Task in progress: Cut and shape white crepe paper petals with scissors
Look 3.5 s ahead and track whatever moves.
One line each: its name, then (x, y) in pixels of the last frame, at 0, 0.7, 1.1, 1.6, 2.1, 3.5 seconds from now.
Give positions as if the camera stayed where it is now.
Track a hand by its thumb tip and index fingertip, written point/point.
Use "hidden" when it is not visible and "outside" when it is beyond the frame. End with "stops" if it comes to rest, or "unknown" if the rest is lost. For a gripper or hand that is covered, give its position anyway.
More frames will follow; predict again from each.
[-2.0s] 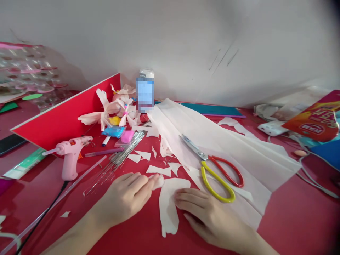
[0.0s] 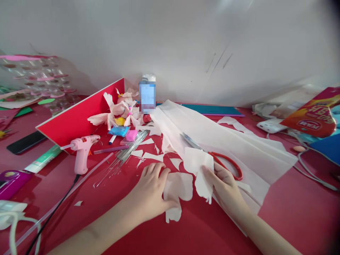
bunch of small white paper scraps: (154, 159) (164, 152) (160, 144) (155, 154) (148, 153) (140, 140)
left hand: (176, 204)/(169, 175) (165, 155)/(164, 162) (161, 151)/(166, 152) (173, 168)/(175, 166) (147, 155)/(149, 154) (135, 144)/(140, 147)
right hand: (203, 166)/(197, 165) (203, 164)/(195, 164) (205, 165)/(197, 162) (206, 163)/(200, 158) (206, 163)/(200, 159) (206, 163)/(198, 158)

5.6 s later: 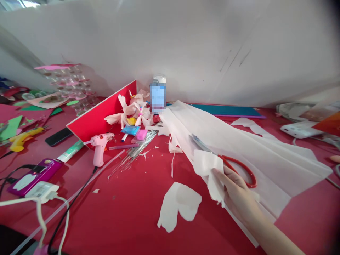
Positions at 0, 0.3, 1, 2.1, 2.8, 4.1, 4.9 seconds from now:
folded white crepe paper petal cutout: (210, 172) (210, 172) (210, 173) (216, 154) stops
large white crepe paper sheet: (240, 150) (240, 150) (240, 150) (234, 145) stops
ragged white crepe paper offcut strip: (171, 140) (171, 140) (169, 128) (165, 147) (160, 155) (163, 156) (159, 158)
right hand: (212, 167)/(207, 161) (212, 167)/(205, 161) (213, 167)/(205, 163) (178, 137)/(172, 127) (167, 136)/(162, 132) (174, 139)/(167, 130) (175, 142)/(170, 134)

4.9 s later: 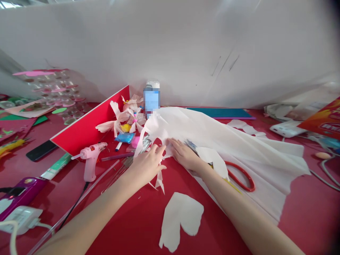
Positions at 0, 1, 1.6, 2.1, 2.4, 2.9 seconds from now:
ragged white crepe paper offcut strip: (157, 166) (132, 143) (130, 164) (132, 197) (133, 221) (154, 156)
left hand: (164, 163)/(163, 153) (131, 140)/(127, 145) (131, 144)/(124, 160) unknown
right hand: (172, 149)/(167, 140) (168, 142)/(165, 131) (154, 124)/(154, 125) (175, 153)/(169, 152) (127, 212)/(132, 203) (198, 208)/(192, 217)

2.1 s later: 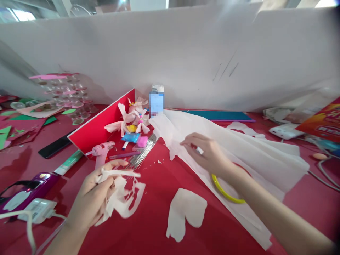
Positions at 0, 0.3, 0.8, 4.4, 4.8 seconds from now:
folded white crepe paper petal cutout: (216, 159) (216, 159) (216, 159) (208, 155) (180, 169)
ragged white crepe paper offcut strip: (144, 188) (146, 208) (161, 154) hidden hidden
right hand: (181, 151)/(175, 150) (141, 199)/(144, 193) (202, 201)/(197, 209) (220, 165)/(220, 172) (199, 178)/(190, 172)

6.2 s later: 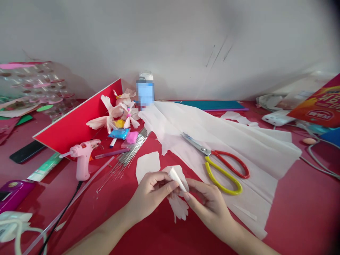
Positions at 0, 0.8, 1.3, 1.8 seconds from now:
folded white crepe paper petal cutout: (177, 188) (187, 179) (194, 208) (193, 195)
left hand: (178, 182)/(179, 194) (153, 174)/(169, 164) (177, 195)/(189, 172) (184, 202)/(190, 191)
right hand: (180, 194)/(172, 193) (205, 178)/(195, 177) (201, 179)/(204, 188) (199, 170)/(203, 172)

